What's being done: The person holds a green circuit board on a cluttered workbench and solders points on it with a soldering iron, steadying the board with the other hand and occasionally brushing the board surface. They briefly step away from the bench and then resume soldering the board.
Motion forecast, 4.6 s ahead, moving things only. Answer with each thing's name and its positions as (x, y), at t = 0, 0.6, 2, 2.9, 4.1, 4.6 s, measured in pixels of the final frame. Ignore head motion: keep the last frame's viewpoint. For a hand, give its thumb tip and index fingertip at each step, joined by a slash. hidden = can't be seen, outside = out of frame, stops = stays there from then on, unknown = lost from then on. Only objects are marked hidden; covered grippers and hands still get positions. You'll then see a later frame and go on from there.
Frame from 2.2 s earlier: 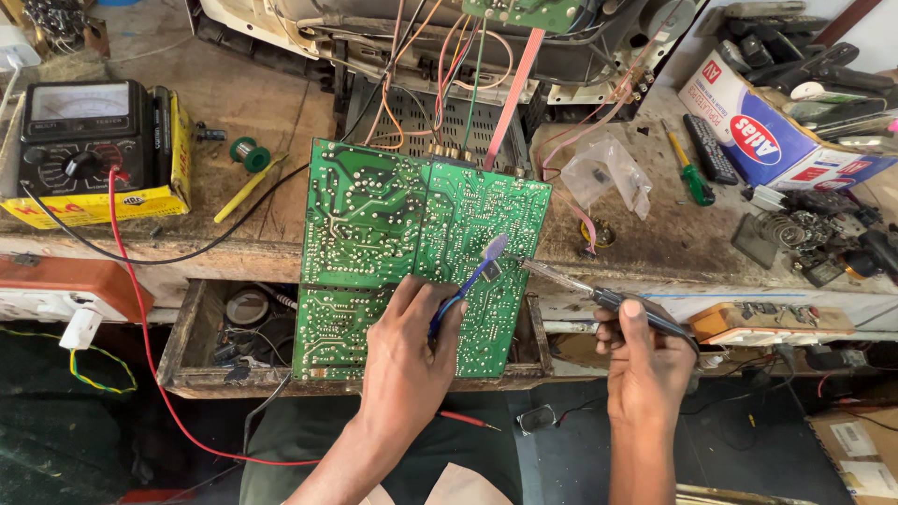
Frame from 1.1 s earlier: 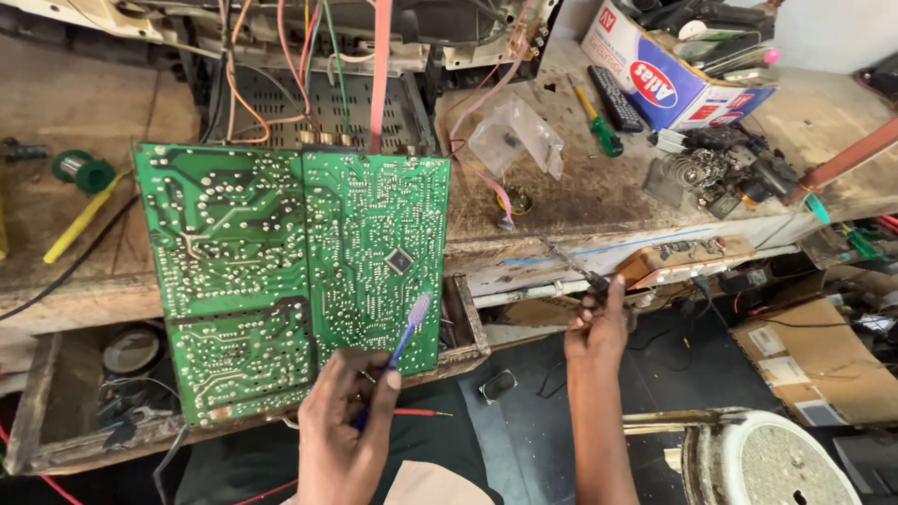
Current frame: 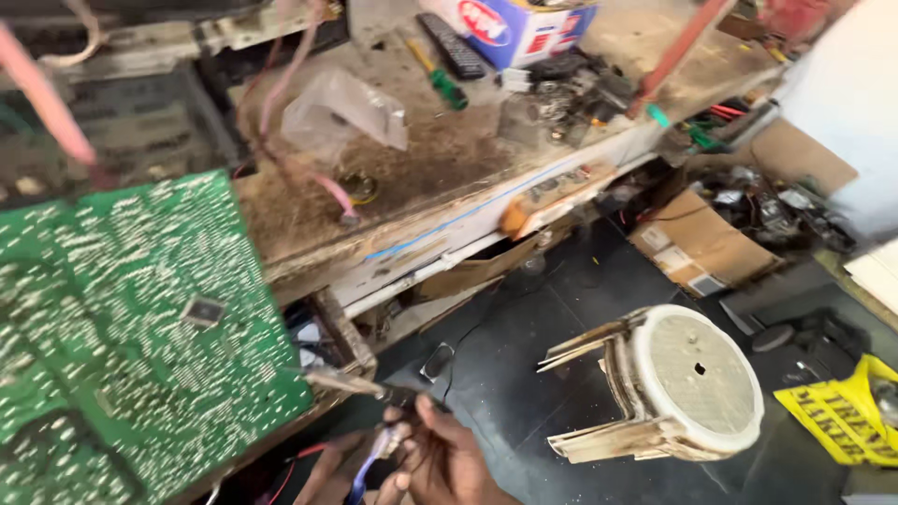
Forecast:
black-handled soldering iron: (397, 397) (378, 414) outside outside outside (359, 449)
blue toothbrush: (368, 466) (383, 486) outside hidden outside (339, 487)
blue-handled metal file: hidden hidden hidden hidden (358, 314) (453, 341)
large green circuit board: (126, 344) (126, 344) (82, 335) outside outside outside
left hand: (402, 469)/(383, 436) (413, 459)/(397, 440) outside outside outside/(232, 504) (369, 504)/outside
right hand: (427, 402)/(405, 403) (425, 435)/(375, 428) (320, 500)/(301, 431) (301, 385)/(277, 369) (424, 293)/(421, 283) (513, 373)/(496, 349)

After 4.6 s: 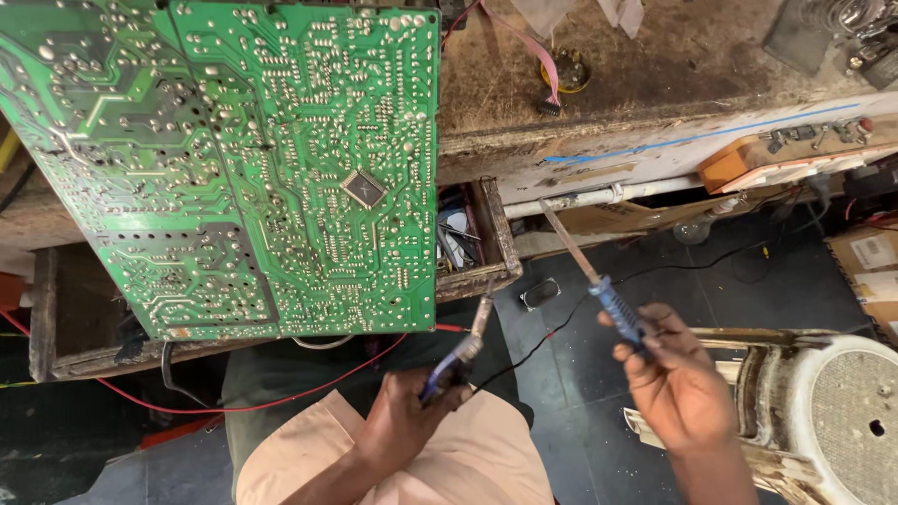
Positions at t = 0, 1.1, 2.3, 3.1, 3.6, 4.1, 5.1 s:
black-handled soldering iron: (470, 345) (462, 356) (462, 349) (479, 367) (480, 346) (486, 344) (489, 347)
blue toothbrush: (445, 368) (423, 356) (424, 352) (447, 383) (462, 348) (470, 350) (459, 340)
blue-handled metal file: (596, 283) (517, 301) (519, 310) (589, 317) (563, 331) (562, 336) (524, 307)
left hand: (467, 394)/(456, 390) (474, 384)/(433, 389) (476, 369)/(441, 371) (469, 395)/(458, 380) (485, 375)/(462, 369) (493, 373)/(468, 379) (491, 367)/(483, 370)
right hand: (656, 341)/(644, 309) (532, 326)/(530, 340) (547, 324)/(523, 346) (584, 344)/(571, 333) (571, 351)/(558, 363) (570, 357)/(561, 367) (533, 329)/(538, 335)

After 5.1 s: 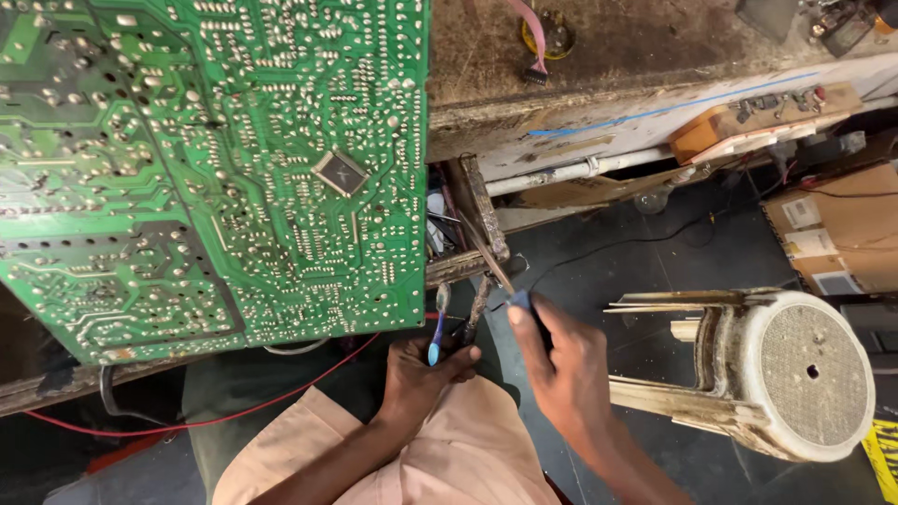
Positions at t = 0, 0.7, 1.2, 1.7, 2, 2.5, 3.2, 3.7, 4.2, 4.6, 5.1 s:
blue-handled metal file: (509, 290) (519, 268) (519, 275) (504, 283) (516, 285) (528, 274) (522, 297) (498, 279) (514, 281) (515, 257) (516, 290)
left hand: (474, 351)/(465, 355) (474, 356)/(466, 362) (474, 348)/(466, 359) (469, 346)/(462, 347) stops
right hand: (521, 314)/(525, 318) (521, 289)/(537, 304) (521, 299)/(533, 315) (512, 311)/(518, 309) (518, 301)/(529, 299) (523, 289)/(532, 291) (523, 305)/(530, 298) (508, 309)/(516, 307) (519, 298)/(527, 297) (517, 284)/(531, 293) (520, 301)/(529, 298)

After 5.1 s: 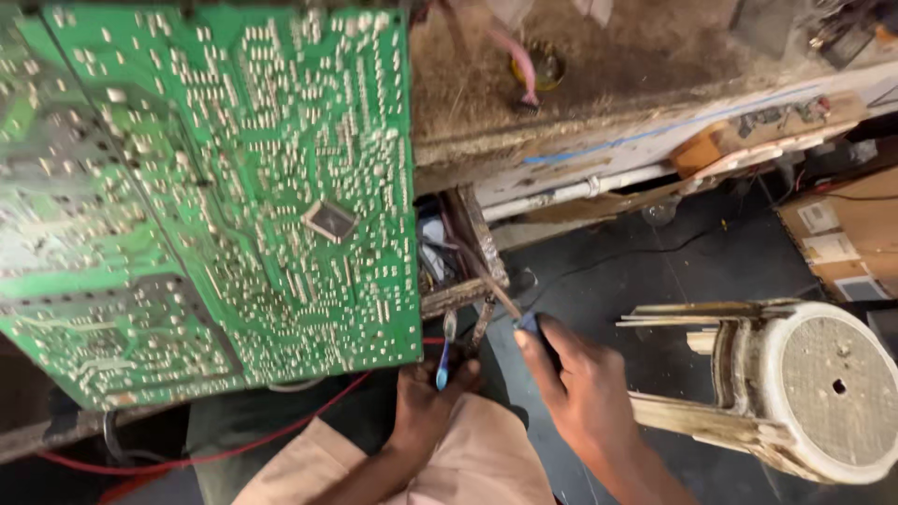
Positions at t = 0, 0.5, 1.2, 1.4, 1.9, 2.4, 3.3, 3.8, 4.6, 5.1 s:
black-handled soldering iron: (474, 344) (474, 344) (472, 343) (474, 345) (476, 343) (476, 343) (479, 360) (531, 300) (678, 52) (667, 49)
blue toothbrush: (446, 351) (447, 350) (448, 351) (448, 353) (450, 352) (446, 351) (431, 402) (567, 389) (404, 373) (405, 369)
blue-handled metal file: (518, 314) (514, 286) (524, 309) (507, 298) (545, 312) (516, 305) hidden hidden hidden hidden
left hand: (472, 368)/(468, 364) (475, 368)/(468, 374) (478, 365)/(468, 366) (478, 369)/(473, 369) (476, 368)/(471, 360) (475, 366)/(476, 362) (483, 395)/(465, 385) (535, 371)/(512, 344) (459, 364)/(440, 359) (446, 368)/(434, 366)
right hand: (522, 326)/(532, 322) (514, 319)/(529, 323) (526, 327)/(535, 321) (517, 331)/(529, 317) (544, 327)/(553, 322) (522, 325)/(533, 323) (568, 348)/(587, 329) (523, 367)/(532, 327) (733, 28)/(723, 60) (719, 27)/(715, 58)

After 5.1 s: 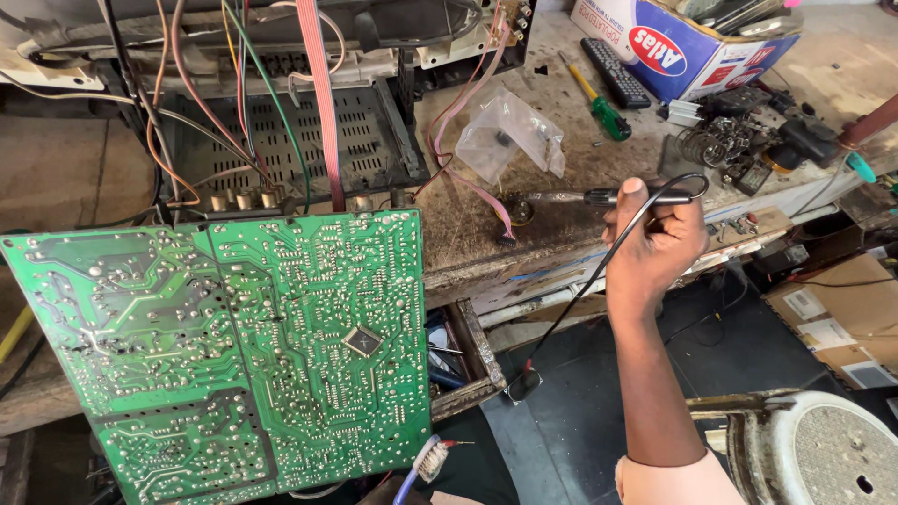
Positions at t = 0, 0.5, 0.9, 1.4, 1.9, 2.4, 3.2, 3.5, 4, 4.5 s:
black-handled soldering iron: (600, 195) (598, 196) (619, 205) (617, 207) (614, 197) (646, 204) (674, 316) (567, 326) (555, 319) (550, 318)
blue toothbrush: (411, 477) (410, 480) (411, 482) (413, 486) (415, 481) (428, 460) (368, 429) (326, 424) (326, 401) (320, 396)
left hand: (451, 474)/(439, 472) (449, 472)/(441, 474) (451, 474)/(445, 477) (452, 477)/(450, 481) (452, 474)/(453, 481) (417, 488)/(434, 488) (360, 475)/(366, 441) (316, 465)/(320, 426) (314, 438)/(313, 404) (309, 432)/(307, 398)
right hand: (633, 182)/(636, 200) (630, 179)/(633, 202) (656, 184)/(657, 209) (654, 187)/(655, 213) (651, 178)/(653, 197) (684, 203)/(686, 204) (759, 362)/(738, 339) (617, 333)/(613, 329) (599, 327)/(588, 314) (596, 325)/(581, 314)

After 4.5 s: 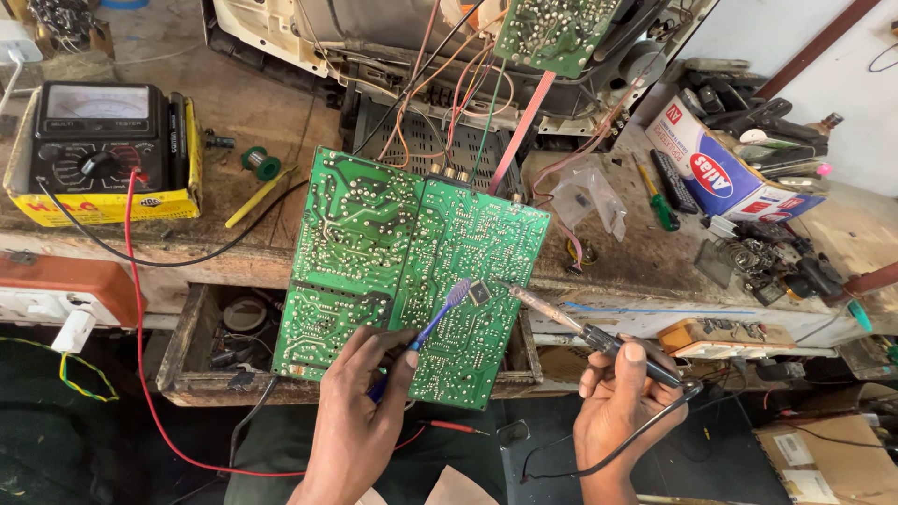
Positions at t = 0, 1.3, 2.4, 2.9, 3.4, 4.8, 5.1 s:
black-handled soldering iron: (598, 337) (596, 335) (669, 347) (675, 312) (692, 287) (626, 233) (577, 189)
blue toothbrush: (424, 332) (450, 305) (419, 345) (404, 351) (405, 347) (454, 372) (453, 366)
left hand: (410, 354)/(413, 332) (434, 329)/(427, 316) (405, 362)/(401, 352) (392, 369)/(385, 359) (393, 363)/(384, 354) (444, 388)/(438, 375) (442, 386)/(436, 372)
right hand: (635, 348)/(622, 341) (635, 345)/(620, 342) (703, 355)/(682, 357) (706, 323)/(690, 323) (741, 280)/(718, 299) (656, 188)/(651, 206) (566, 164)/(571, 182)

